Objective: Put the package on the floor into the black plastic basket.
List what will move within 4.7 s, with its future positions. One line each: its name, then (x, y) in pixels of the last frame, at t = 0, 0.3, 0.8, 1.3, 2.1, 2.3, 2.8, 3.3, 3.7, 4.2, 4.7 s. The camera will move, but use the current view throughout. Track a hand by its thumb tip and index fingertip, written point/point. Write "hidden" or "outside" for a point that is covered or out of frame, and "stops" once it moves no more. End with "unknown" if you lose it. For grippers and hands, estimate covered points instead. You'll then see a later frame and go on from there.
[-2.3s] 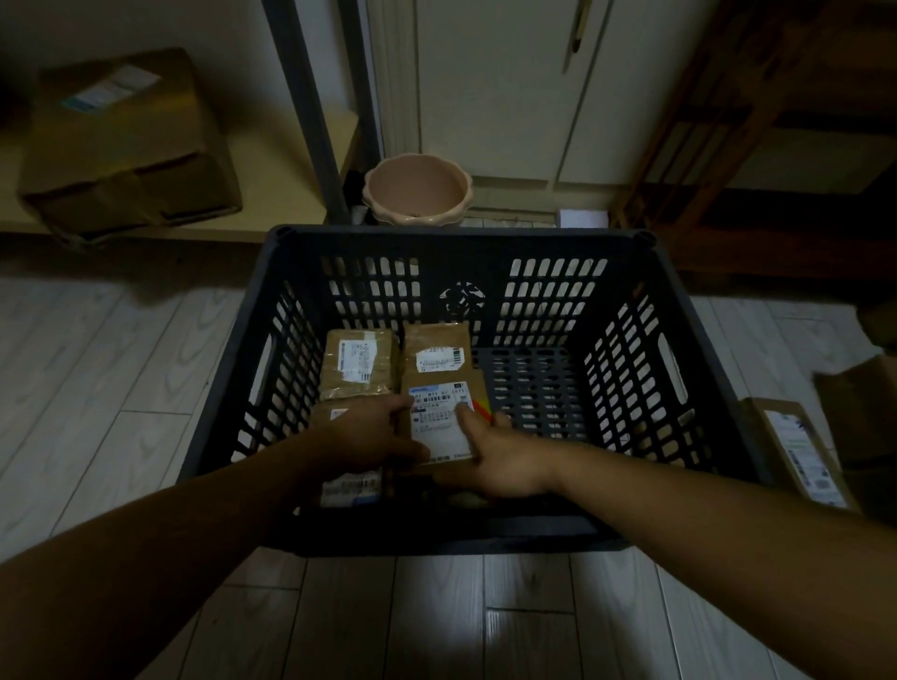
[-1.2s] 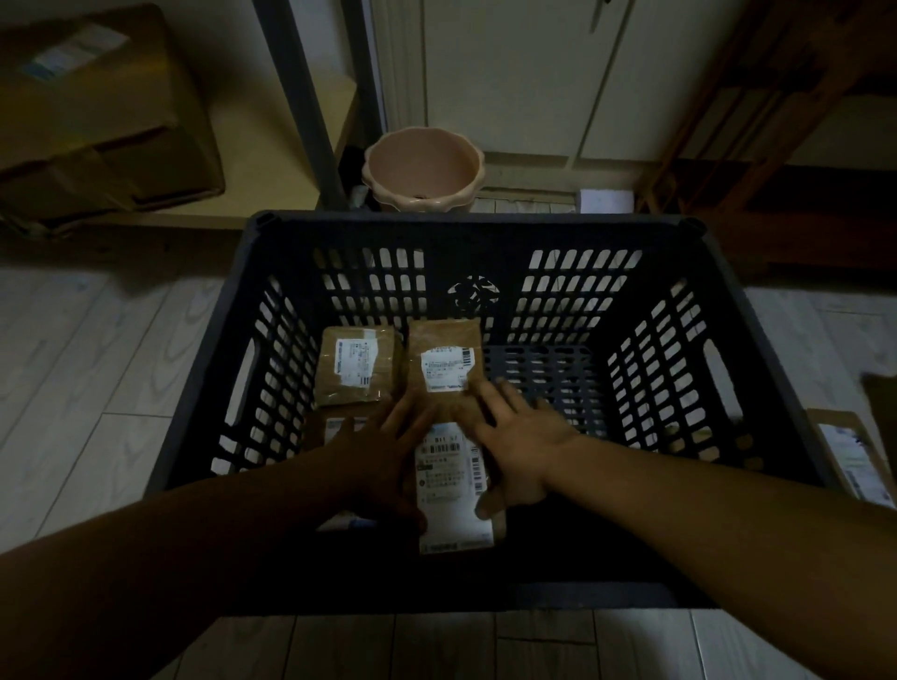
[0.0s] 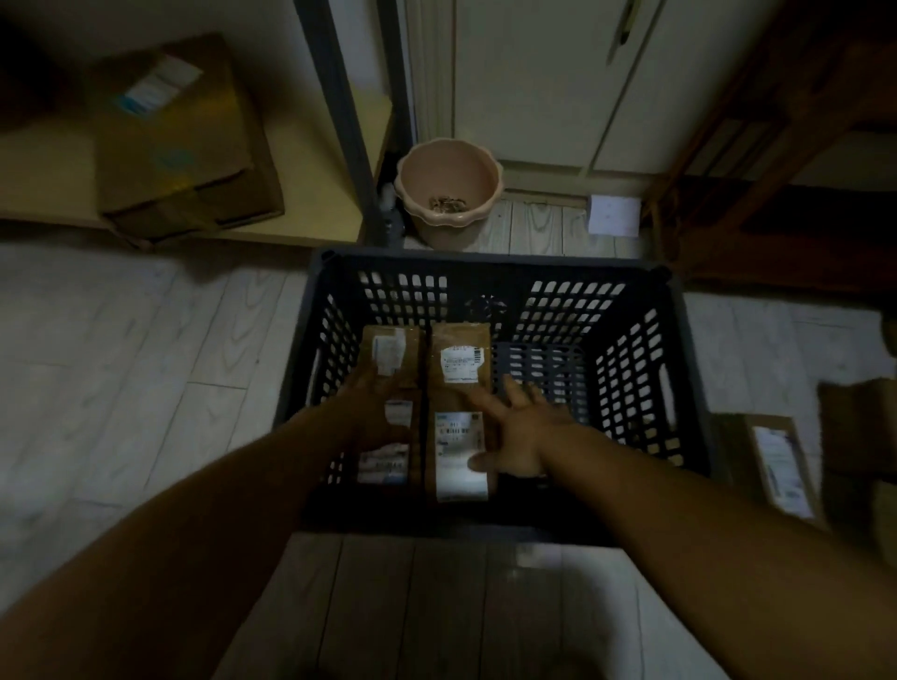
left hand: (414, 434)/(399, 364) (408, 446)/(356, 282) unknown
right hand: (468, 465)/(475, 380) (743, 481)/(749, 297) unknown

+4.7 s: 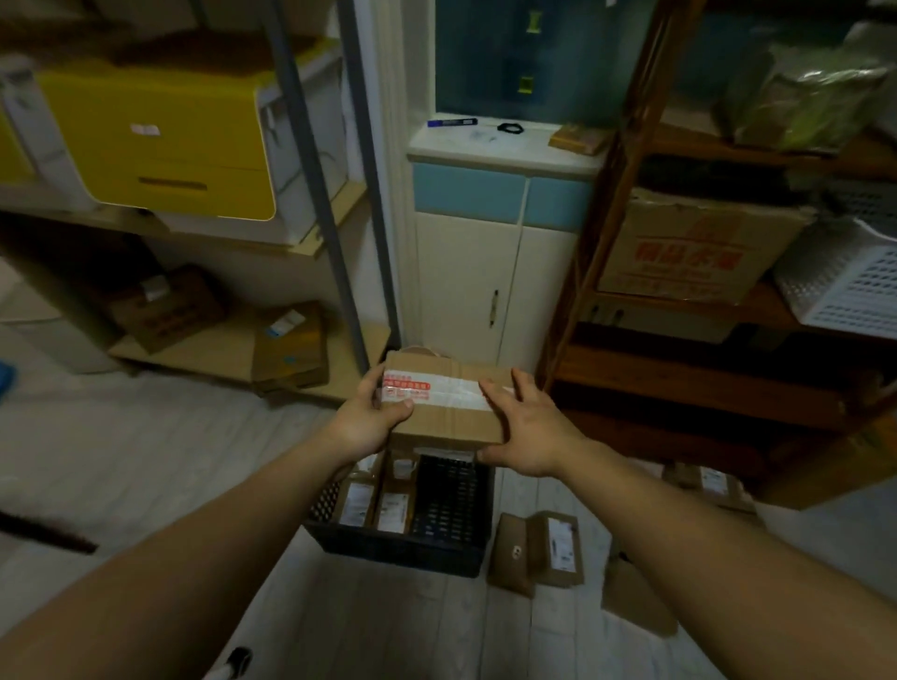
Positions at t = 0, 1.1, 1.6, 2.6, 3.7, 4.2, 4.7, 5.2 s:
cardboard box with red and white tape: (443, 402) (443, 463) (444, 469) stops
left hand: (411, 400)/(393, 362) (430, 473)/(427, 449) (430, 481)/(428, 460) (374, 456)/(369, 418) outside/(729, 567) outside/(885, 576) (871, 495)/(832, 443) (786, 536)/(748, 498)
right hand: (474, 454)/(483, 371) (456, 484)/(458, 453) (453, 487)/(458, 460) (432, 465)/(450, 436) outside outside outside outside

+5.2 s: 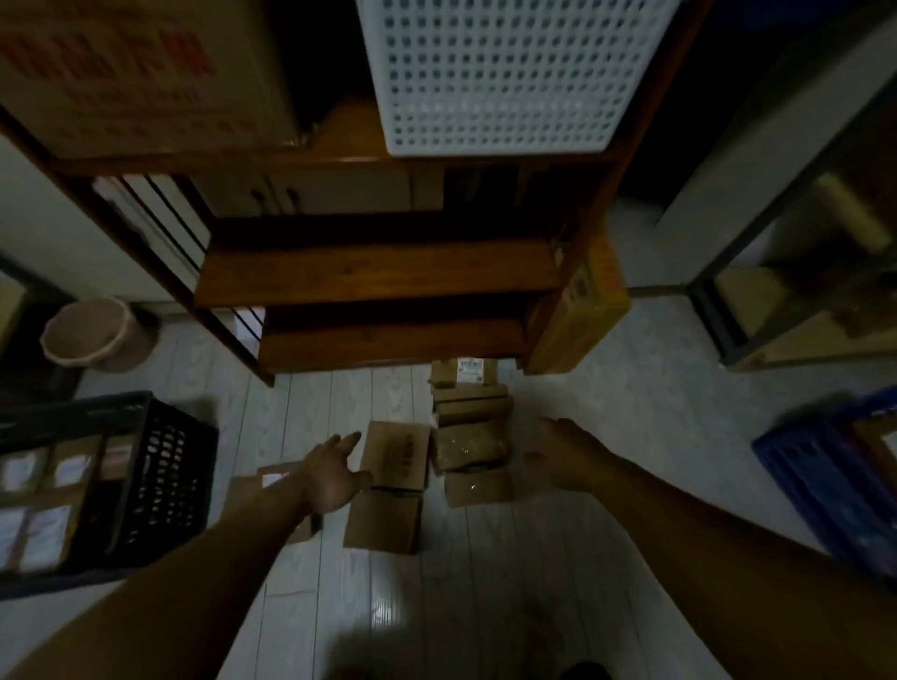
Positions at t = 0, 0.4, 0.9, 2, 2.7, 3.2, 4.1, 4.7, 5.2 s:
square box with printed Chinese characters: (395, 456) (395, 456) (395, 454) (231, 268) hidden hidden outside outside (82, 501)
left hand: (374, 472)/(354, 426) (400, 476)/(377, 455) (386, 467)/(367, 457) (92, 329)/(48, 228) unknown
right hand: (524, 454)/(530, 439) (470, 486)/(479, 467) (416, 468)/(421, 459) (269, 338)/(315, 267) unknown

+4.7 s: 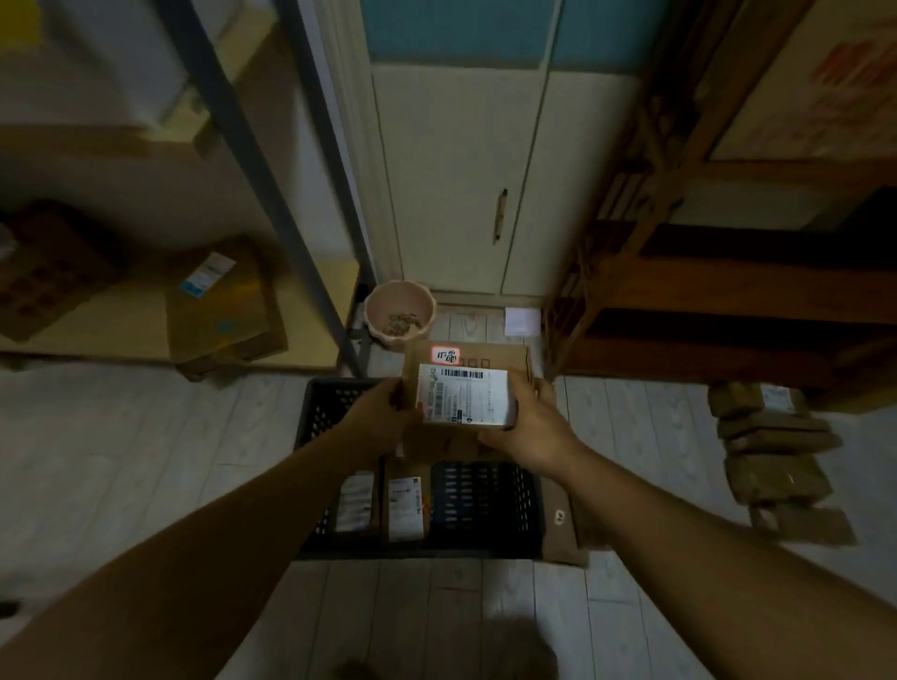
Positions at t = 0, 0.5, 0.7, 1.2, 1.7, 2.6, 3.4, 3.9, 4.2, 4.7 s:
square box with printed Chinese characters: (464, 400) (464, 478) (464, 474) (461, 475) (472, 479) stops
left hand: (427, 410)/(420, 392) (448, 490)/(442, 449) (454, 489)/(443, 442) (449, 492)/(448, 447) (442, 463)/(430, 422) outside/(480, 490) outside outside outside outside
right hand: (477, 435)/(498, 366) (467, 493)/(485, 468) (481, 496)/(486, 461) (475, 496)/(479, 449) (516, 473)/(529, 448) outside unknown

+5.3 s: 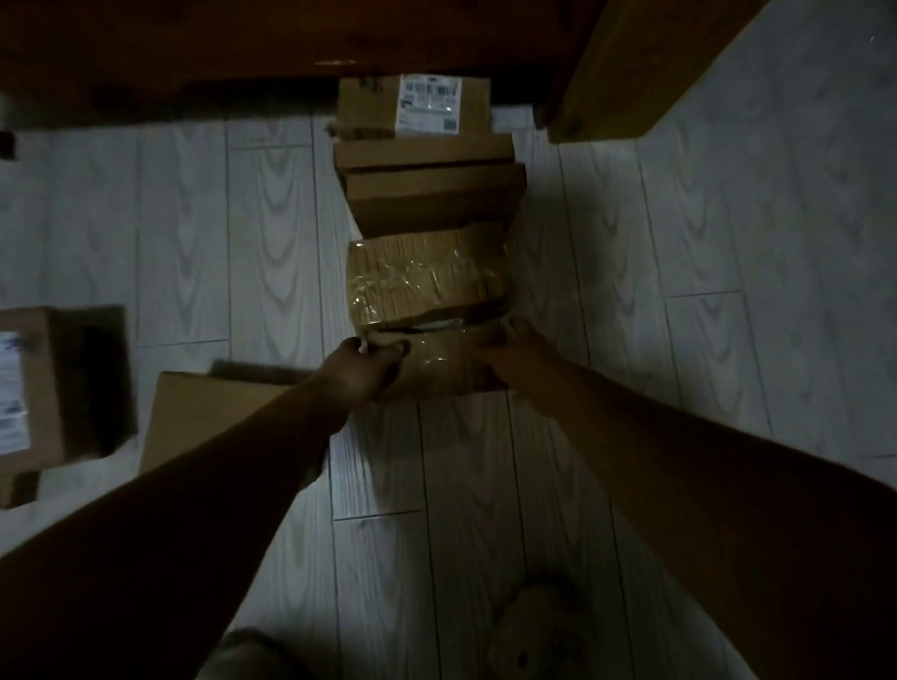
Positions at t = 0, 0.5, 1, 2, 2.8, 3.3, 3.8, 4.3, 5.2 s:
small clear-taped box with yellow-marked label: (437, 362) (375, 360) hidden hidden hidden hidden outside outside outside
left hand: (404, 342)/(381, 344) (218, 324)/(238, 328) unknown
right hand: (478, 345)/(495, 332) (464, 253)/(495, 239) unknown

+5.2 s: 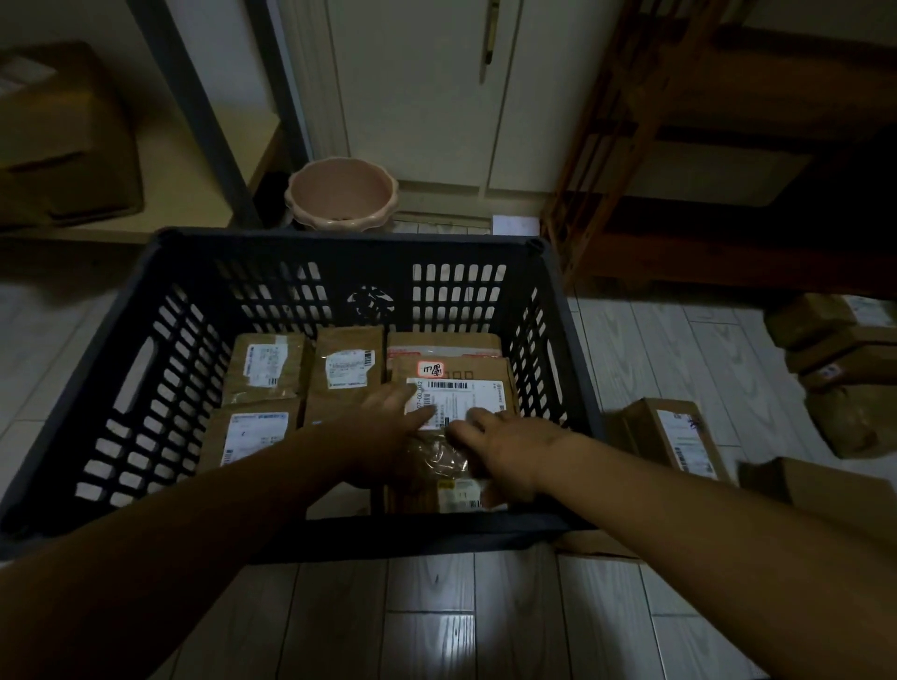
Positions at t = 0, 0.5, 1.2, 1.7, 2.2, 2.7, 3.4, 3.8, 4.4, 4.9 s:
small clear-taped box with yellow-marked label: (446, 474) (444, 479) (446, 485) (466, 476) (466, 476) (466, 476) hidden hidden hidden hidden
left hand: (418, 479)/(434, 402) (408, 480)/(428, 399) (417, 477)/(427, 391) (342, 354)/(339, 253) unknown
right hand: (482, 498)/(444, 422) (498, 496)/(462, 404) (481, 490)/(458, 405) (609, 324)/(595, 260) unknown

